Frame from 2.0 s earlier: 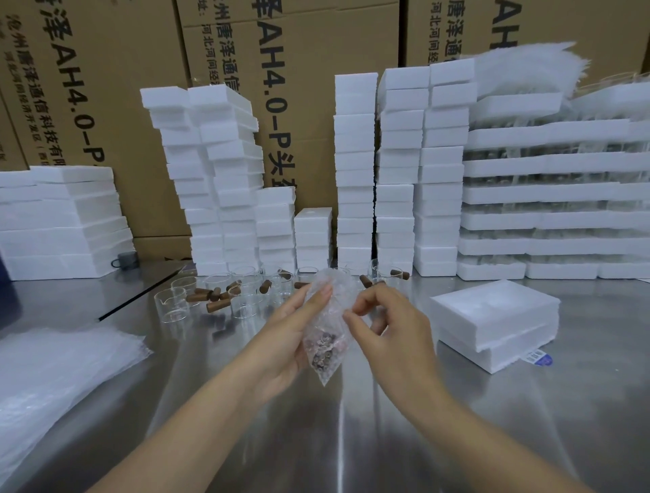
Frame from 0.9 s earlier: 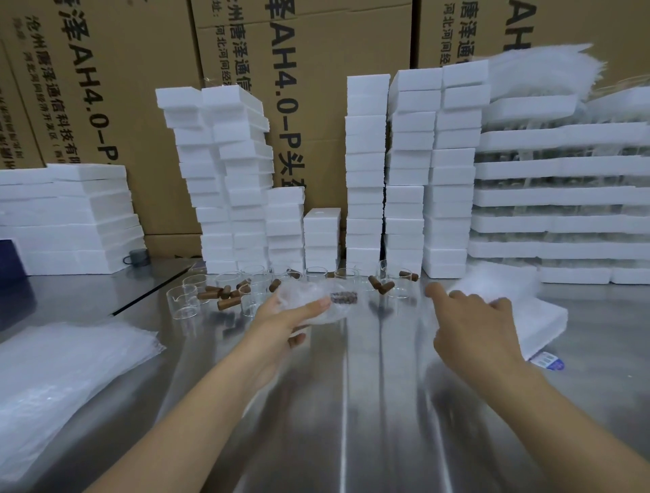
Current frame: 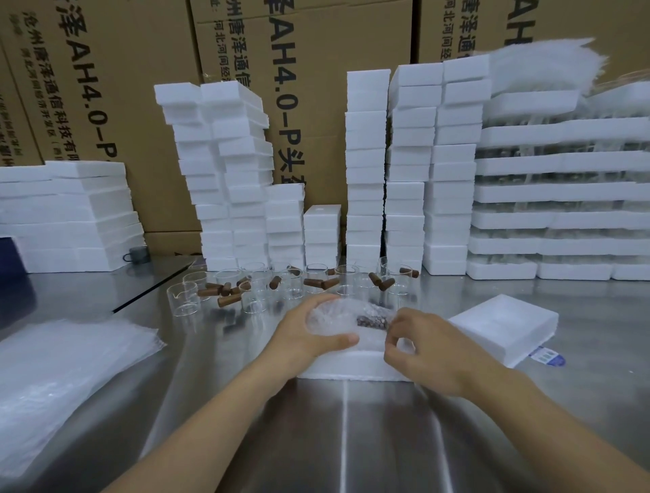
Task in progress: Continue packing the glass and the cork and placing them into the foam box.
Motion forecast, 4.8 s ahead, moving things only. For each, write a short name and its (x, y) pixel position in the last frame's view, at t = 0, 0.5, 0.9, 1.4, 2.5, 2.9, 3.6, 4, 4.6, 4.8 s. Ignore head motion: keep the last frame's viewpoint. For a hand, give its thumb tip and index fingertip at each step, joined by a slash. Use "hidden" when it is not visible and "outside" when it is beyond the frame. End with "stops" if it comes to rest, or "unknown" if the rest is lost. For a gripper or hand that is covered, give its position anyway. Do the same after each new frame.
bubble-wrapped glass cup: (345, 319) (342, 331) (336, 331) (338, 332) (335, 333) (339, 349) (339, 349) (339, 349) hidden hidden
white foam box lid: (506, 328) (506, 328) (506, 328) (506, 328) (512, 321) (394, 275) (336, 313) (339, 333) (340, 341) (339, 344)
left hand: (362, 337)/(343, 294) (335, 304)/(338, 292) (294, 307)/(308, 320) (302, 322)/(312, 339) (346, 337)/(335, 297) (316, 304)/(312, 270) (321, 319)/(311, 266) (321, 337)/(309, 294) (322, 345)/(317, 301) (322, 353)/(316, 302)
right hand: (386, 346)/(390, 353) (374, 333)/(382, 344) (371, 334)/(381, 346) (370, 337)/(382, 347) (453, 335)/(455, 314) (402, 286)/(406, 255) (409, 271)/(395, 279) (398, 293)/(390, 299) (395, 306)/(388, 290) (388, 307)/(387, 291)

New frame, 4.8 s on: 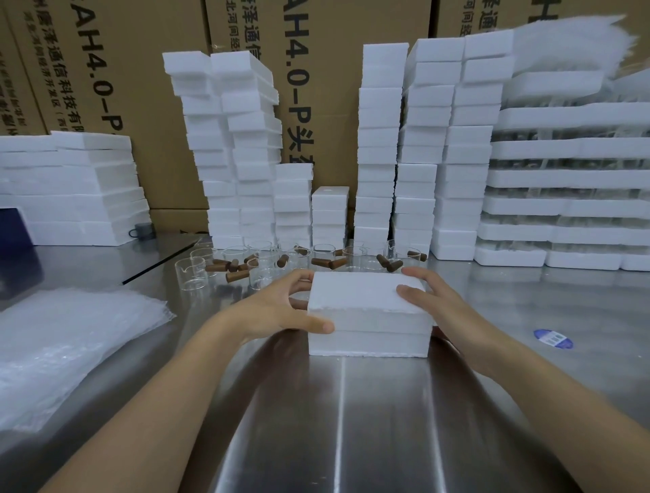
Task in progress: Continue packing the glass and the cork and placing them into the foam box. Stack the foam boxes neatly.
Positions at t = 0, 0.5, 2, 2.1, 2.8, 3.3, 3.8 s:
white foam box base: (369, 343) (369, 343) (339, 318) (320, 323) (380, 370) (379, 331) (341, 177)
white foam box lid: (370, 301) (369, 298) (348, 278) (333, 282) (377, 305) (386, 267) (343, 121)
left hand: (333, 327)/(327, 279) (331, 266)/(331, 251) (308, 256)/(303, 261) (296, 251)/(292, 256) (358, 274)/(349, 262) (378, 269)/(357, 255) (336, 150)/(327, 170)
right hand: (400, 285)/(398, 269) (406, 273)/(397, 261) (368, 323)/(382, 259) (380, 297)/(374, 269) (377, 269)/(372, 256) (405, 252)/(399, 246) (439, 263)/(429, 263)

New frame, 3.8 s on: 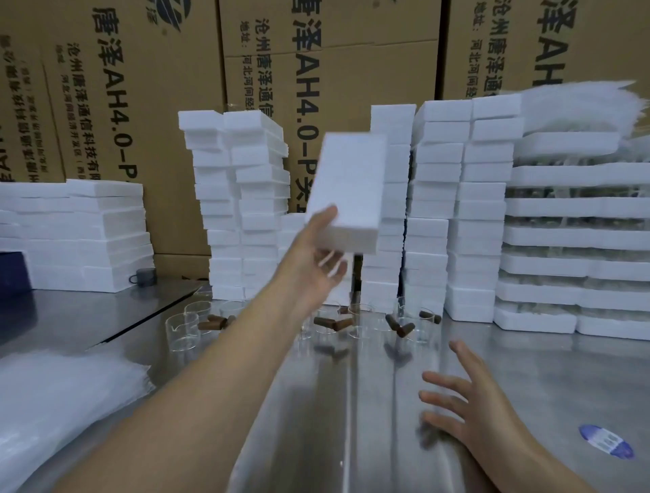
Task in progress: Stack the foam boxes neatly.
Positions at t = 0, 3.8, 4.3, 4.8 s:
white foam box lid: (348, 186) hidden hidden (338, 219)

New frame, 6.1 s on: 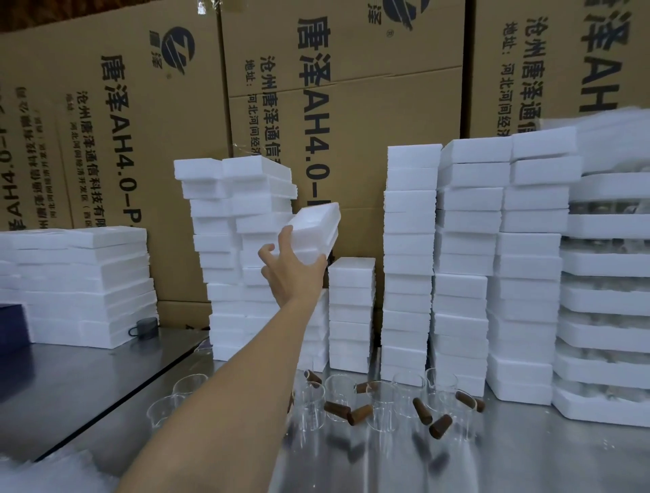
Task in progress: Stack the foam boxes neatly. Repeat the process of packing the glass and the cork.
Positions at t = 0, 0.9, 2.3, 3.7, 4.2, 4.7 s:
glass cup with wooden handle: hidden (244, 435) (244, 435) (244, 435) (244, 435) (232, 447)

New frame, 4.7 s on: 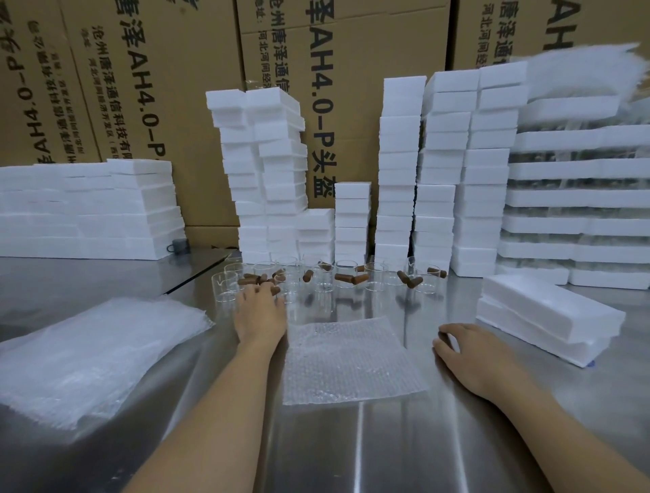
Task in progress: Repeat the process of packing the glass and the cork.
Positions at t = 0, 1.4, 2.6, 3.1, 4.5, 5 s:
glass cup with wooden handle: (276, 294) (405, 291) (397, 240) (402, 233) (409, 246) (401, 257)
left hand: (278, 295)/(271, 287) (393, 298)/(406, 309) (410, 272)/(421, 287) (413, 260)/(435, 272) (419, 273)/(433, 282) (429, 273)/(412, 263)
right hand: (436, 337)/(439, 332) (412, 321)/(405, 336) (407, 297)/(396, 307) (420, 278)/(396, 294) (419, 286)/(414, 313) (444, 271)/(425, 286)

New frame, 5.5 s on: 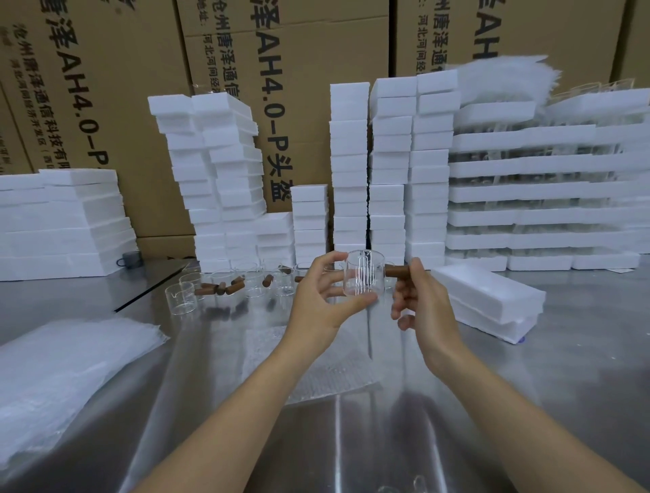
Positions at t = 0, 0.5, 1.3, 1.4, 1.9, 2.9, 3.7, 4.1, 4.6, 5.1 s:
bubble wrap pouch: (327, 368) (327, 368) (327, 368) (327, 368) (327, 368) (327, 368) (294, 351) (315, 323) (306, 311) (346, 280)
glass cup with wooden handle: (368, 272) (366, 279) (367, 280) (368, 282) (368, 283) (355, 277) (383, 280) (354, 298) (354, 293) (354, 287)
left hand: (378, 293)/(348, 255) (376, 296)/(350, 257) (376, 299)/(357, 258) (373, 301)/(356, 264) (376, 302)/(356, 264) (357, 280)/(341, 253) (335, 326)/(332, 333) (322, 279)/(329, 263) (369, 305)/(390, 288) (309, 248)/(295, 224)
right hand: (412, 257)/(387, 282) (360, 286)/(373, 275) (365, 290)/(381, 272) (362, 292)/(385, 271) (364, 290)/(387, 271) (377, 295)/(363, 288) (384, 302)/(379, 311) (369, 318)/(368, 327) (367, 322)/(368, 328) (371, 300)/(369, 306)

